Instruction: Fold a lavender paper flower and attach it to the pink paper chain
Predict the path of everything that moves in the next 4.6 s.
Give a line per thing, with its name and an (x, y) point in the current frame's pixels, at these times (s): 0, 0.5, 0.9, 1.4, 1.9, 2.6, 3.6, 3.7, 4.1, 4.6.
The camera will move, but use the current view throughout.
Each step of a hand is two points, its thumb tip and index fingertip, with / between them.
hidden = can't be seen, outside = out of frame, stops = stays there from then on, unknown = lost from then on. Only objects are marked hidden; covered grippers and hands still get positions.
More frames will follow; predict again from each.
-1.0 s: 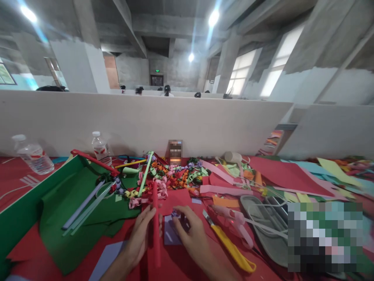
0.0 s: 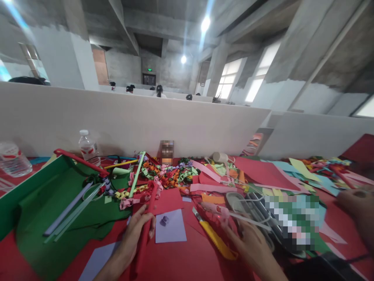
red paper stem with rose: (147, 225) (147, 225) (145, 223) (147, 224) (147, 225) (146, 226) (133, 174) (119, 180) (95, 225) (91, 240)
pink paper chain: (155, 188) (155, 188) (155, 188) (155, 188) (161, 187) (158, 192) (177, 177) (172, 173) (151, 186) (150, 188)
pink hot glue gun: (225, 207) (229, 201) (215, 190) (209, 184) (189, 191) (193, 195) (205, 189) (206, 188) (202, 190) (196, 193)
left hand: (154, 211)/(152, 217) (154, 213)/(152, 219) (153, 211)/(152, 218) (154, 212)/(152, 218) (155, 214)/(153, 215) (152, 212)/(151, 215) (139, 176)/(143, 174) (130, 171)/(132, 172) (104, 221)/(103, 231) (112, 209)/(113, 202)

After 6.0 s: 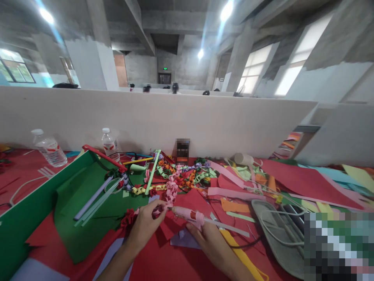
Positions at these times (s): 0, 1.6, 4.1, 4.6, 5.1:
pink hot glue gun: (192, 217) (242, 201) (236, 221) (236, 221) (243, 213)
left hand: (165, 209)/(169, 207) (162, 205)/(162, 205) stops
right hand: (188, 222)/(182, 216) (237, 207)/(233, 213) unknown

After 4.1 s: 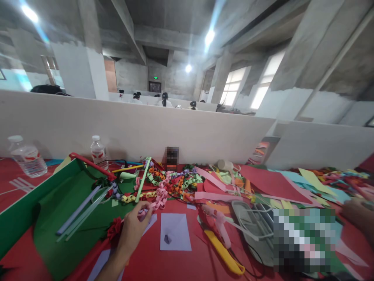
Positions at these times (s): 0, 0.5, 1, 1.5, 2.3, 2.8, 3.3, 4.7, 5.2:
pink hot glue gun: (217, 219) (217, 219) (223, 212) (216, 218) (222, 220) (223, 222) stops
small lavender paper flower: (168, 239) (168, 239) (168, 239) (168, 239) (168, 239) (168, 239) (168, 239) (164, 232) (168, 221)
left hand: (152, 208)/(152, 207) (152, 208)/(153, 208) (152, 209)/(152, 209) (152, 208)/(152, 208) (152, 208)/(152, 207) (152, 208)/(152, 208) (151, 209)/(152, 207) (154, 210)/(154, 211) (158, 216)/(159, 214)

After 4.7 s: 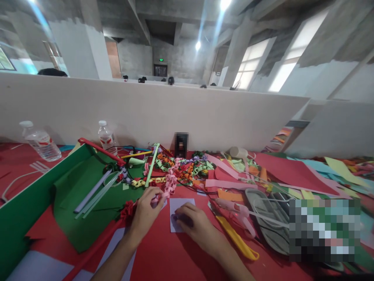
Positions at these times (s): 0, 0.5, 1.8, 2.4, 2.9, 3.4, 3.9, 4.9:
small lavender paper flower: (175, 217) (179, 206) (175, 203) stops
left hand: (164, 196)/(165, 197) (168, 201)/(170, 200) (168, 205)/(172, 195) (169, 205)/(174, 195) (168, 205)/(172, 193) (169, 206)/(174, 195) stops
right hand: (181, 220)/(175, 218) (182, 204)/(180, 209) (178, 204)/(175, 205) (178, 204)/(174, 205) (179, 203)/(177, 200) (177, 207)/(174, 205) (176, 208)/(174, 205) (176, 207)/(176, 209)

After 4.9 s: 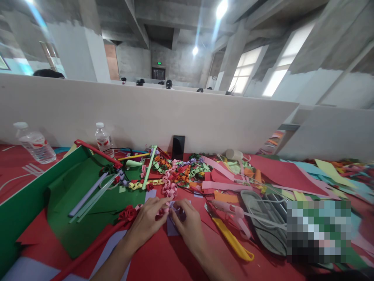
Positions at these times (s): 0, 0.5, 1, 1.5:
left hand: (165, 210)/(173, 197) (164, 204)/(168, 195) (145, 189)/(152, 177) unknown
right hand: (173, 208)/(173, 210) (179, 203)/(176, 199) (179, 205)/(174, 205) (176, 209)/(172, 207)

